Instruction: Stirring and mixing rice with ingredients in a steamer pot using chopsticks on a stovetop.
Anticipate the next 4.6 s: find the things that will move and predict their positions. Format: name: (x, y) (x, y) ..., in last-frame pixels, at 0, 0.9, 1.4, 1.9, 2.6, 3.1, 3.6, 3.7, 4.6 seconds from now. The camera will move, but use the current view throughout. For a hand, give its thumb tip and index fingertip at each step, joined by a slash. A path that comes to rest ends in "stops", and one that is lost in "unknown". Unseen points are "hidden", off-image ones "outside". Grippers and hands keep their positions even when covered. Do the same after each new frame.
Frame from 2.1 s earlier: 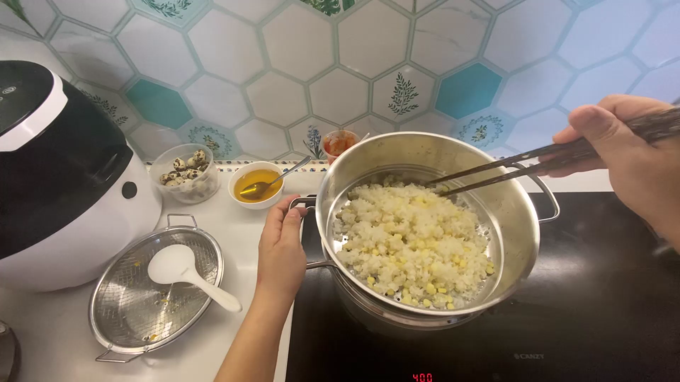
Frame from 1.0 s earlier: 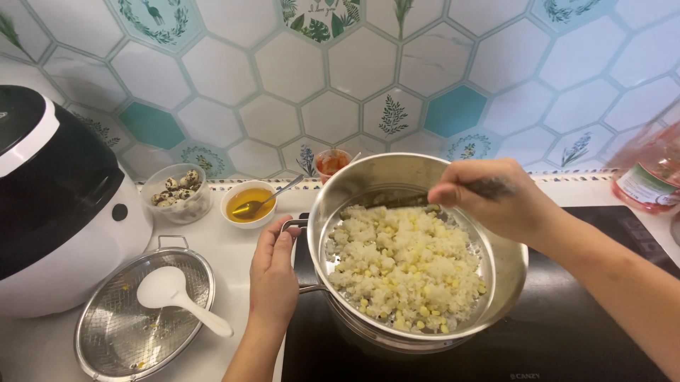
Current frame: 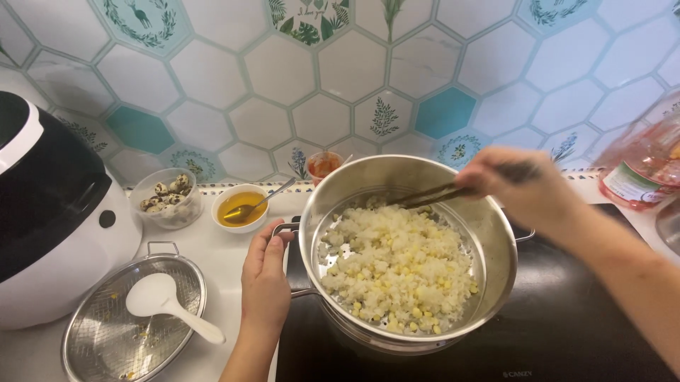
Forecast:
pair of dark wooden chopsticks: (462, 188) (549, 149) (512, 165) (506, 176) (469, 195) (471, 204) (449, 195) (472, 175) (396, 239)
left hand: (275, 239)/(284, 224) (277, 239)/(286, 225) (278, 239)/(288, 225) (228, 265)/(254, 256) outside (334, 359)/(318, 364) (285, 241)/(278, 229) stops
right hand: (469, 177)/(461, 181) (507, 139)/(504, 162) (503, 119)/(493, 156) (514, 139)/(499, 170) (472, 157)/(461, 182) (456, 193)/(447, 199) (441, 189)/(441, 195) (465, 161)/(463, 168) (385, 230)/(389, 237)

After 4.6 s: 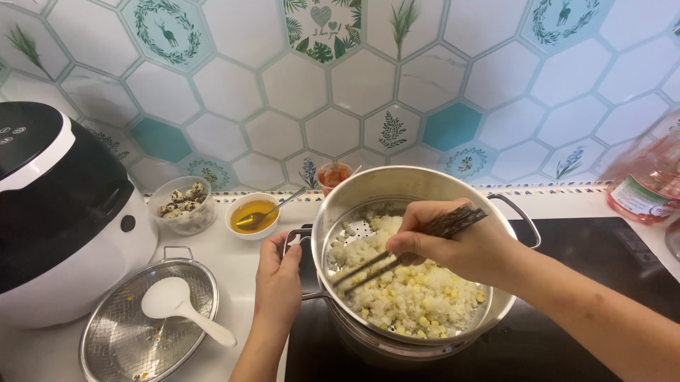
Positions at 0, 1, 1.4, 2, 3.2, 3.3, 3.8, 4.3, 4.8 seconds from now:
pair of dark wooden chopsticks: (410, 249) (396, 218) (495, 150) (467, 175) (472, 201) (501, 180) (502, 185) (478, 231) (451, 241)
sticky rice with yellow kernels: (410, 280) (420, 282) (420, 273) (419, 273) (416, 274) (417, 275) (407, 274) (408, 268) (406, 258)
right hand: (399, 240)/(403, 247) (381, 206)/(380, 216) (478, 132)/(481, 144) (461, 161)/(459, 170) (451, 183)/(462, 200) (469, 162)/(472, 186) (492, 143)/(489, 173) (468, 248)/(469, 237) (438, 269)/(448, 258)

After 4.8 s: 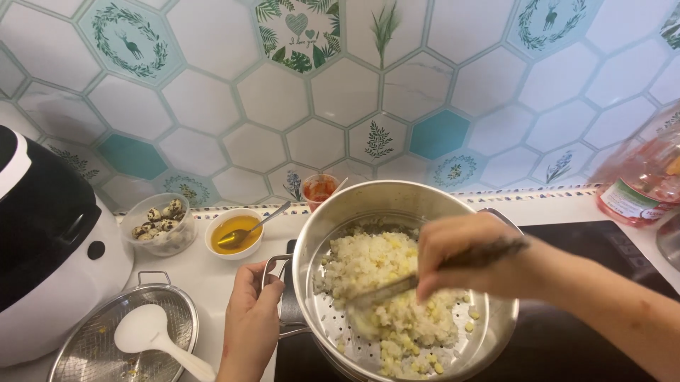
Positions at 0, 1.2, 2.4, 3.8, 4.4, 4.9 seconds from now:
pair of dark wooden chopsticks: (438, 275) (476, 245) (467, 242) (427, 230) (456, 211) (454, 238)
sticky rice with yellow kernels: (389, 295) (394, 295) (395, 301) (395, 311) (397, 308) (399, 305)
right hand: (424, 309)/(435, 295) (448, 255)/(460, 252) (444, 235)/(454, 242) (399, 218)/(406, 232) (434, 196)/(435, 208) (433, 224)/(435, 241)

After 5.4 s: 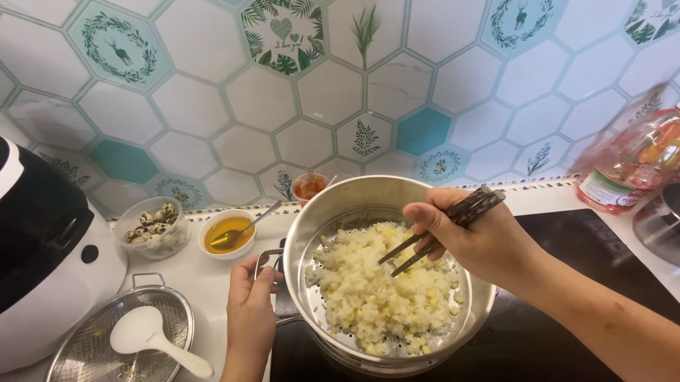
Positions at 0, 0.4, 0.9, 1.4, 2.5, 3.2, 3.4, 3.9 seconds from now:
pair of dark wooden chopsticks: (443, 231) (455, 218) (499, 194) (495, 209) (478, 227) (505, 215) (518, 204) (521, 208)
right hand: (413, 208)/(414, 229) (438, 192)/(439, 218) (483, 158)/(477, 173) (473, 175)/(475, 199) (458, 228)/(471, 229) (470, 206)/(476, 217) (492, 187)/(483, 198) (497, 182)/(489, 202)

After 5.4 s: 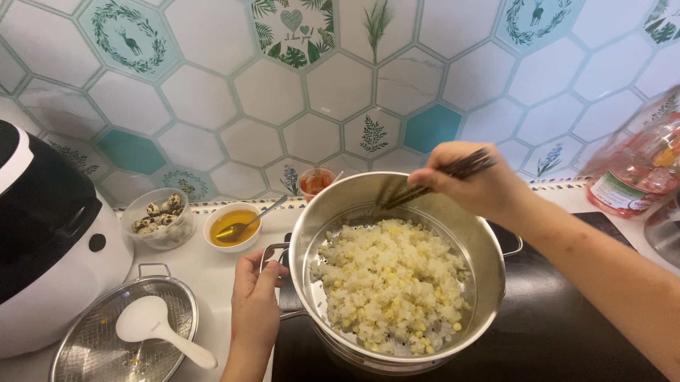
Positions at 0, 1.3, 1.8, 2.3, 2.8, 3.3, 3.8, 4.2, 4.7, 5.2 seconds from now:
pair of dark wooden chopsticks: (438, 181) (426, 178) (462, 190) (471, 220) (460, 201) (436, 223) (437, 219) (446, 239) (455, 231) (449, 236)
right hand: (417, 176)/(423, 181) (406, 174)/(413, 181) (435, 178)/(432, 185) (432, 191)/(447, 217) (435, 186)/(441, 204) (409, 206)/(413, 224) (419, 214)/(419, 221) (434, 236)/(429, 241) (445, 224)/(445, 222) (444, 215)/(445, 231)

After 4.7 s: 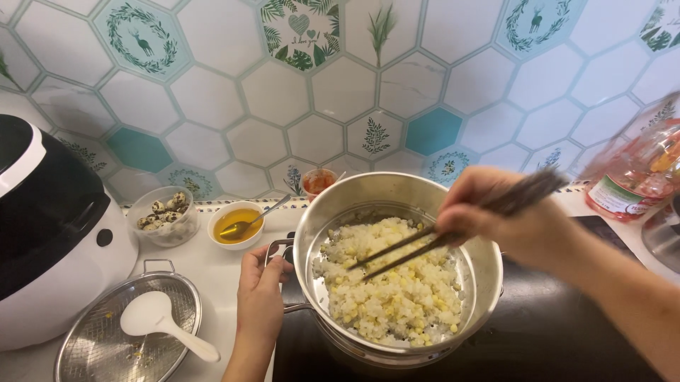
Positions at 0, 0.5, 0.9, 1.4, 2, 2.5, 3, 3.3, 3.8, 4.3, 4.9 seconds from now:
pair of dark wooden chopsticks: (457, 225) (451, 230) (477, 194) (483, 210) (521, 201) (507, 206) (506, 211) (504, 209) (512, 204) (450, 204) (419, 188)
left hand: (278, 257)/(278, 249) (278, 257)/(278, 249) (278, 257)/(279, 249) (277, 257)/(277, 248) (277, 257)/(278, 248) (277, 256)/(277, 248) (245, 266)/(275, 267) (340, 357)/(330, 363) outside (257, 254)/(265, 253) (278, 244)/(287, 243)
right hand: (447, 218)/(447, 217) (446, 210)/(447, 226) (475, 167)/(469, 185) (468, 199)/(465, 212) (504, 186)/(499, 203) (481, 185)/(482, 213) (487, 189)/(489, 208) (491, 180)/(489, 203) (505, 173)/(496, 195) (442, 194)/(439, 199) (404, 187)/(405, 192)

